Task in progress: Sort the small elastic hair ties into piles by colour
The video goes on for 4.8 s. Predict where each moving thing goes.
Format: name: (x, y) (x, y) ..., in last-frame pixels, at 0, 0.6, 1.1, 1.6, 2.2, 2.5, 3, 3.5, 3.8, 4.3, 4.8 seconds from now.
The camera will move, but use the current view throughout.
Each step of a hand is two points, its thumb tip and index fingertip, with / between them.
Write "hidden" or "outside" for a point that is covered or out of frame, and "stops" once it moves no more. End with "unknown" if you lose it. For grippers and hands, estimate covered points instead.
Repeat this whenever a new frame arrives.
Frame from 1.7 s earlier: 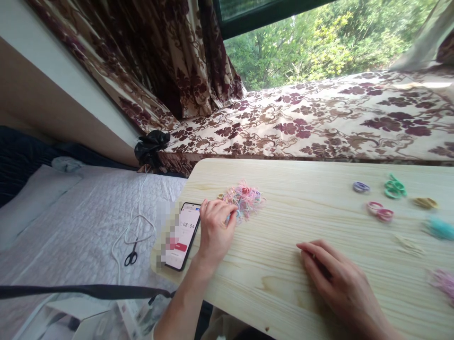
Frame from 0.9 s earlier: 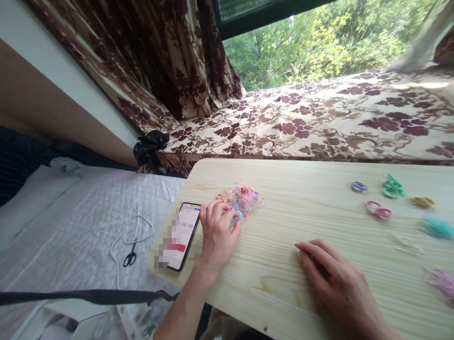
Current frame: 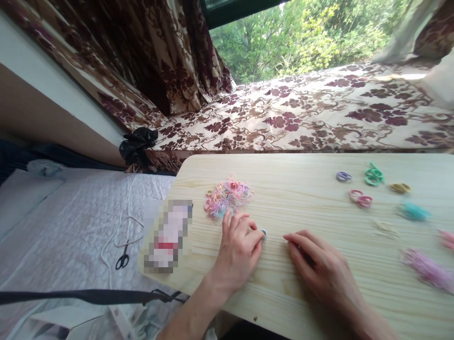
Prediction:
thick blue hair tie: (263, 233) (262, 233) (273, 242) (330, 247) (333, 248) (329, 245) (427, 181) (452, 215) (453, 207) (438, 211) (438, 211)
left hand: (255, 234)/(264, 234) (237, 234)/(245, 229) (245, 234)/(253, 229) (250, 237)/(259, 232) (253, 237)/(262, 232) (252, 236)/(260, 231) (251, 236)/(258, 231) (260, 240)/(268, 235) (264, 242)/(271, 238) (265, 239)/(273, 235) (224, 224)/(231, 221)
right hand: (291, 243)/(283, 238) (267, 235)/(262, 233) (282, 237)/(279, 247) (338, 253)/(322, 243) (341, 248)/(338, 253) (343, 245)/(344, 259) (438, 180)/(431, 185) outside/(437, 206) outside/(441, 203) outside/(451, 209) (314, 250)/(303, 250)

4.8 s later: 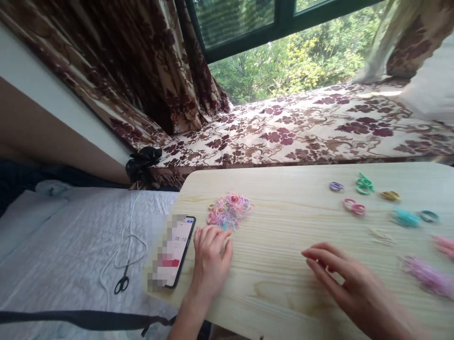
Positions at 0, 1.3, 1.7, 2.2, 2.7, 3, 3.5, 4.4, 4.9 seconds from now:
thin pale pink elastic: hidden hidden (258, 254) (258, 254) (265, 259) (331, 273) outside hidden hidden
left hand: (226, 238)/(233, 235) (240, 240)/(246, 244) (236, 248)/(244, 245) (243, 248)/(249, 245) (237, 250)/(243, 247) (245, 251)/(252, 248) (258, 253)/(266, 250) (235, 245)/(242, 243) (228, 249)/(237, 241)
right hand: (312, 259)/(303, 260) (289, 257)/(281, 255) (289, 257)/(280, 255) (275, 255)/(270, 254) (270, 253)/(272, 266) (328, 270)/(327, 282) outside/(449, 244) (406, 238)/(400, 236) (262, 252)/(254, 251)

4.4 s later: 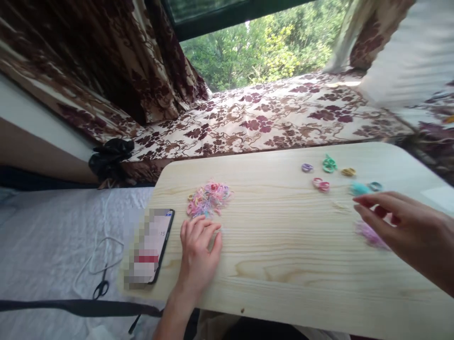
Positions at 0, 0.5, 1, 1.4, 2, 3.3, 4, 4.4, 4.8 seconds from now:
thin turquoise elastic: hidden (216, 230) (220, 231) (250, 229) (257, 233) (368, 187) hidden hidden hidden
left hand: (215, 232)/(221, 229) (208, 236)/(216, 228) (211, 236)/(218, 232) (213, 237)/(220, 231) (229, 237)/(235, 231) (231, 238)/(237, 232) (217, 243)/(223, 238) (212, 242)/(218, 236) (212, 239)/(218, 231)
right hand: (356, 205)/(352, 204) (240, 234)/(233, 235) (224, 224)/(227, 231) (254, 225)/(252, 231) (262, 226)/(261, 231) (373, 185)/(369, 190) (299, 233)/(290, 229) (297, 231)/(287, 226) (297, 228)/(288, 224)

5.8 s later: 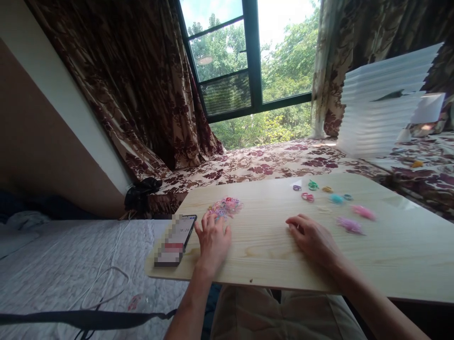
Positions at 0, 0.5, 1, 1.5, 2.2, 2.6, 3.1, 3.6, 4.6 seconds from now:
thin lilac elastic: hidden hidden (249, 240) (246, 242) (249, 238) (251, 239) (260, 239) (257, 235) (258, 234)
left hand: (226, 225)/(226, 219) (228, 231)/(233, 230) (240, 238)/(248, 234) (237, 241)/(245, 239) (239, 242)/(246, 234) (239, 243)/(243, 235) (238, 243)/(243, 233) (241, 244)/(245, 233) (244, 246)/(246, 231)
right hand: (291, 223)/(286, 224) (291, 223)/(286, 224) (291, 223)/(285, 224) (287, 224)/(280, 225) (254, 234)/(251, 236) (257, 233)/(256, 241) (270, 237)/(264, 237) (271, 244)/(263, 239) (271, 234)/(263, 234)

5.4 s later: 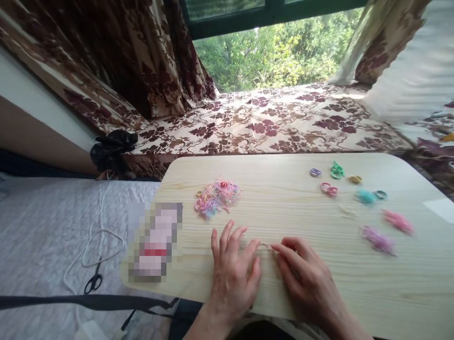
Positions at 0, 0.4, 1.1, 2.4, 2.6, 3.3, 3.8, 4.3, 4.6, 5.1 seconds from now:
thin lilac elastic: (267, 246) (266, 244) (285, 248) (314, 254) (323, 246) (395, 235) hidden hidden hidden hidden
left hand: (253, 256)/(260, 240) (256, 254)/(263, 242) (250, 252)/(256, 236) (246, 249)/(256, 240) (246, 249)/(255, 242) (247, 250)/(256, 241) (245, 249)/(254, 241) (229, 250)/(239, 240) (235, 249)/(241, 239) (234, 248)/(240, 238)
right hand: (282, 253)/(272, 246) (276, 249)/(270, 248) (291, 244)/(288, 247) (320, 252)/(317, 259) (330, 250)/(323, 249) (402, 238)/(393, 236) (408, 241)/(395, 234) (260, 251)/(254, 254) (255, 249)/(253, 252) (256, 244)/(255, 254)

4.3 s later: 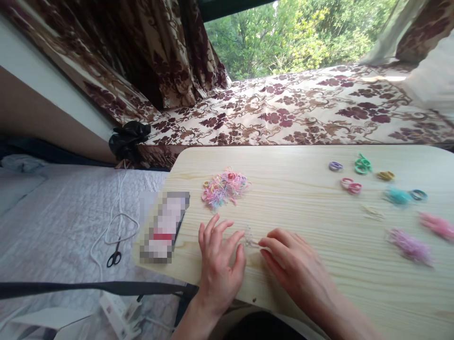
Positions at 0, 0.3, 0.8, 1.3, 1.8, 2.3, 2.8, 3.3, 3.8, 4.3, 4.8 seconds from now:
thin lilac elastic: (254, 245) (253, 242) (254, 241) (273, 237) (301, 237) (438, 248) hidden hidden hidden hidden hidden
thin translucent pink elastic: hidden hidden hidden (248, 229) (248, 229) (248, 229) (248, 229) (249, 233) (269, 235) (272, 239) (274, 235)
left hand: (235, 242)/(245, 233) (241, 241)/(247, 232) (240, 241)/(246, 231) (239, 242)/(247, 240) (239, 241)/(247, 238) (241, 241)/(246, 238) (237, 240)/(244, 236) (235, 242)/(244, 239) (240, 244)/(249, 241) (237, 242)/(246, 236) (237, 241)/(246, 236)
right hand: (267, 246)/(260, 248) (262, 244)/(260, 246) (262, 239)/(262, 249) (278, 234)/(277, 243) (309, 237)/(303, 242) (448, 251)/(437, 249) (380, 263)/(370, 248) (264, 235)/(251, 238) (281, 232)/(270, 234) (293, 240)/(279, 239) (281, 231)/(278, 237)

